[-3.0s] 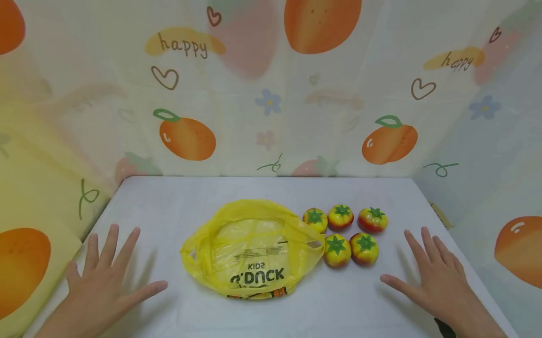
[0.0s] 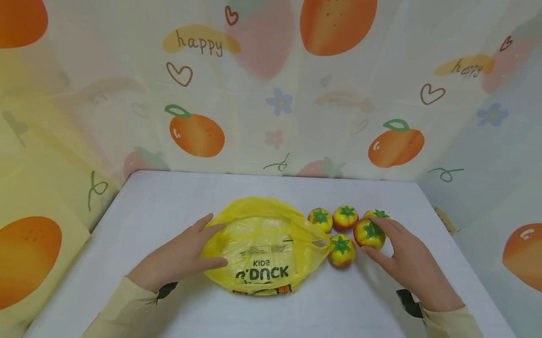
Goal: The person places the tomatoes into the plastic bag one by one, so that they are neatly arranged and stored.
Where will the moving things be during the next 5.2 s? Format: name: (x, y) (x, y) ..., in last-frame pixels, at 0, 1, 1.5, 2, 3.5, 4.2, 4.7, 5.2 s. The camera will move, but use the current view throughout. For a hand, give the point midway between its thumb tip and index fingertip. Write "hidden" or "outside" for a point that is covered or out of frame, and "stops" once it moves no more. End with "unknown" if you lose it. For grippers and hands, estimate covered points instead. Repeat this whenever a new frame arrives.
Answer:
yellow-red tomato: (369, 235) (274, 218) (243, 224) (234, 227) stops
left hand: (224, 242) (210, 254) (207, 254) (207, 253) (210, 255) stops
right hand: (359, 233) (264, 217) (233, 222) (224, 226) (252, 227) (328, 250) stops

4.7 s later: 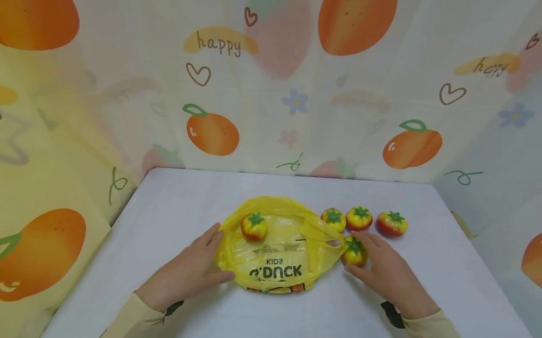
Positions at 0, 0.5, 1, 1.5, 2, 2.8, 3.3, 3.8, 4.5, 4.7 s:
yellow-red tomato: (354, 252) (355, 250) (361, 244) (339, 219) (292, 213) (278, 217) (277, 221) stops
right hand: (341, 251) (344, 251) (352, 245) (331, 217) (285, 211) (270, 216) (268, 219) (268, 220) (296, 218) (320, 213)

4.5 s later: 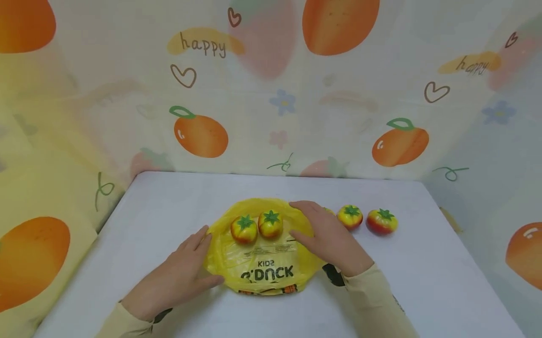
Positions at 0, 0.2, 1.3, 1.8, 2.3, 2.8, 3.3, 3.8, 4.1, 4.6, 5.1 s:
yellow-red tomato: (382, 222) (382, 222) (382, 222) (382, 221) (382, 221) (384, 212) (338, 210) (280, 228) (257, 246) (239, 260) (235, 263)
right hand: (286, 219) (309, 213) (373, 212) (369, 215) (370, 218) (371, 210) (325, 210) (267, 231) (245, 248) (227, 261) (225, 264)

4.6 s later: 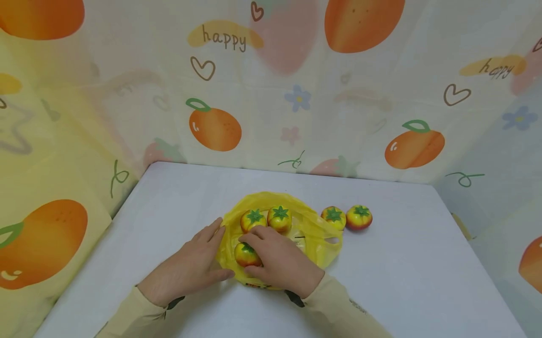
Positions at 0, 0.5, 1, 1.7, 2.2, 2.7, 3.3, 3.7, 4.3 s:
yellow-red tomato: (359, 218) (359, 218) (359, 218) (359, 218) (359, 218) (360, 217) (359, 217) (365, 213) (352, 207)
right hand: (237, 254) (234, 257) (234, 255) (316, 211) (350, 208) (348, 212) (346, 213) (352, 209) (340, 205)

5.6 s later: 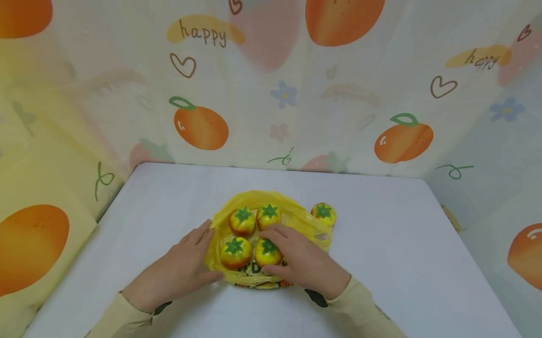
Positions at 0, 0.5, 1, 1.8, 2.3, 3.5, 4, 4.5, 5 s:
yellow-red tomato: (323, 214) (323, 214) (323, 214) (323, 214) (323, 214) (324, 214) (325, 214) (337, 204) (314, 211)
right hand: (255, 252) (252, 258) (252, 261) (300, 212) (318, 206) (313, 209) (315, 209) (325, 199) (301, 208)

